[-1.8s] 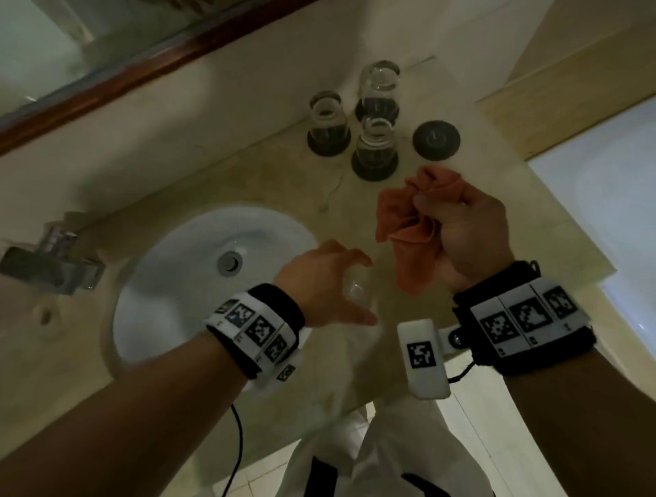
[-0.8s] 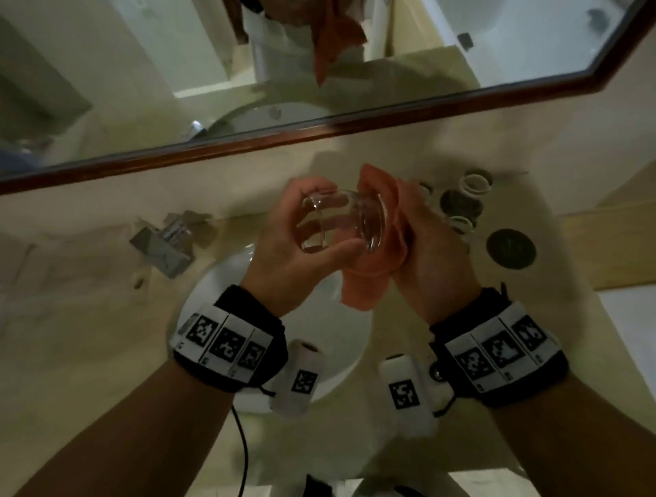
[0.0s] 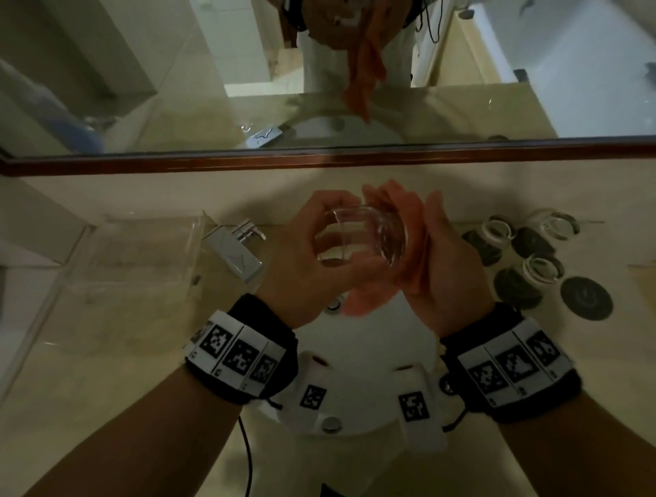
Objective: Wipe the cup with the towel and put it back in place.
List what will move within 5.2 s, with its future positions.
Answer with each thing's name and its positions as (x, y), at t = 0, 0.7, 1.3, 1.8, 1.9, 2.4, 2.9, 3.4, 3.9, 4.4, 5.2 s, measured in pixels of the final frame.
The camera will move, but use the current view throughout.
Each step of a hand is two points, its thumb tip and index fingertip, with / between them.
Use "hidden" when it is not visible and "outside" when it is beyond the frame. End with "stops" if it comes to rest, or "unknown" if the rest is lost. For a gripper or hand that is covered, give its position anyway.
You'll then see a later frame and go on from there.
clear glass cup: (363, 235) (367, 246) (385, 264) (396, 271) (395, 268) (377, 260) (411, 275) (414, 258) (403, 251) (353, 250) (294, 204)
orange towel: (398, 246) (415, 258) (424, 284) (431, 303) (436, 295) (421, 285) (431, 323) (428, 291) (421, 287) (386, 287) (343, 259)
left hand: (380, 259)/(354, 206) (391, 267)/(365, 214) (410, 265)/(393, 239) (431, 301)/(399, 244) (427, 303)/(388, 244) (426, 308)/(385, 224) (442, 262)/(400, 229) (434, 270)/(412, 247) (406, 257)/(391, 230) (376, 284)/(377, 225) (193, 255)/(293, 162)
right hand: (431, 197)/(376, 194) (424, 226)/(411, 202) (451, 228)/(402, 219) (454, 236)/(414, 222) (454, 243)/(417, 216) (438, 279)/(419, 220) (480, 220)/(410, 227) (502, 208)/(428, 202) (502, 192)/(419, 200) (474, 172)/(368, 195) unknown

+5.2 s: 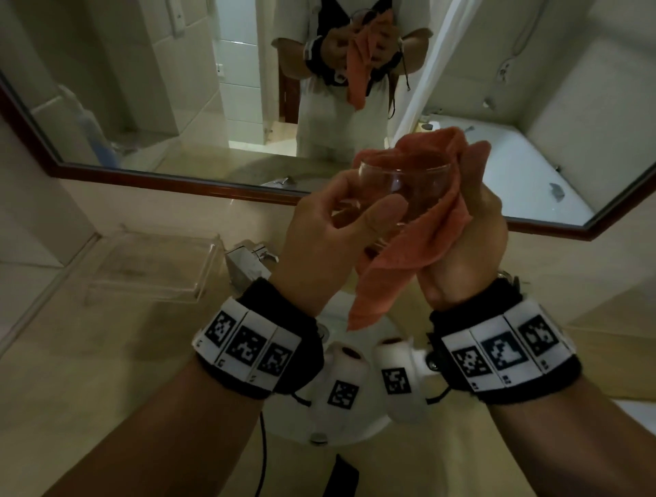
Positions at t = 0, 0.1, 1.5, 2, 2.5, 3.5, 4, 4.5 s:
clear glass cup: (402, 197) (405, 196) (372, 220) (387, 229) (448, 261) (567, 320) (537, 334) (532, 335)
orange towel: (412, 231) (409, 232) (405, 248) (416, 262) (467, 300) (637, 366) (637, 377) (637, 352)
left hand: (402, 194)/(394, 182) (391, 187)/(395, 176) (365, 196)/(366, 203) (376, 211)/(377, 214) (447, 243)/(440, 249) (595, 335)/(582, 303) (557, 342)/(546, 319) (549, 344)/(542, 319)
right hand: (486, 137)/(409, 151) (466, 133)/(418, 127) (401, 208)/(377, 200) (422, 218)/(399, 209) (487, 253)/(462, 243) outside/(627, 346) outside/(631, 363) outside/(632, 335)

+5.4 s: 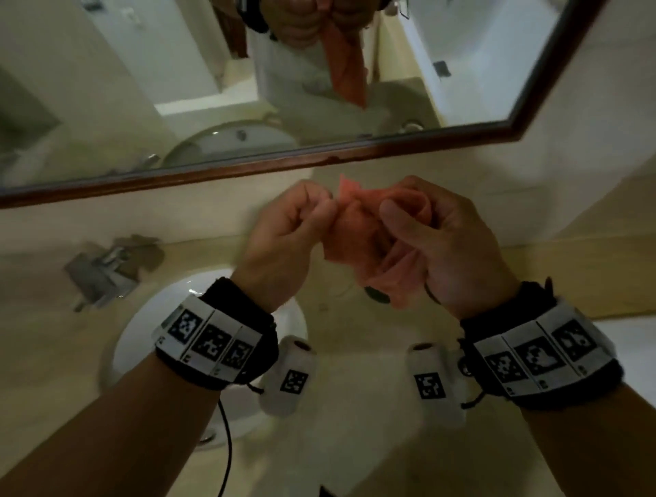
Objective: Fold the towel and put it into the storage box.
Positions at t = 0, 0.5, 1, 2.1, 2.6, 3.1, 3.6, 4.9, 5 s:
orange towel: (376, 239) (4, 291) outside outside outside outside outside outside outside
left hand: (333, 207)/(333, 220) outside outside outside outside outside outside outside outside
right hand: (388, 207)/(383, 215) outside outside outside outside outside outside outside outside

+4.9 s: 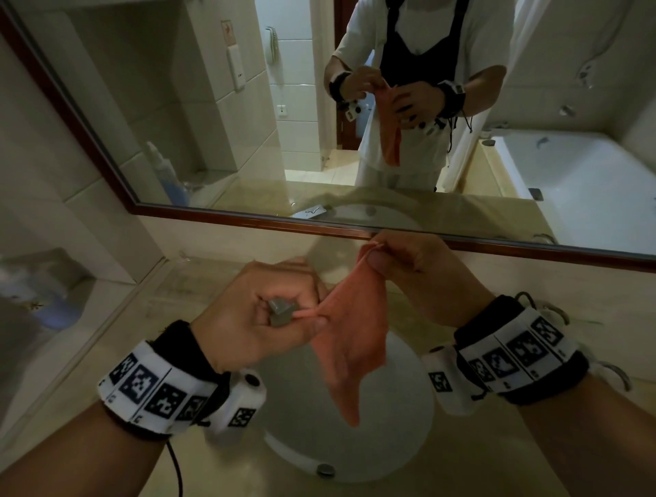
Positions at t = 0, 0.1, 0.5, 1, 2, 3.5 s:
orange towel: (352, 328) (348, 326) (336, 285) (309, 306) (320, 299) (211, 285)
left hand: (329, 314)/(295, 324) (326, 309)/(293, 321) (312, 273)/(283, 273) (303, 253)/(289, 215) (296, 301)/(299, 276) (206, 278)/(210, 268)
right hand: (368, 252)/(362, 263) (369, 251)/(360, 261) (376, 236)/(359, 246) (350, 335)/(344, 236) (349, 292)/(338, 273) (226, 276)/(231, 265)

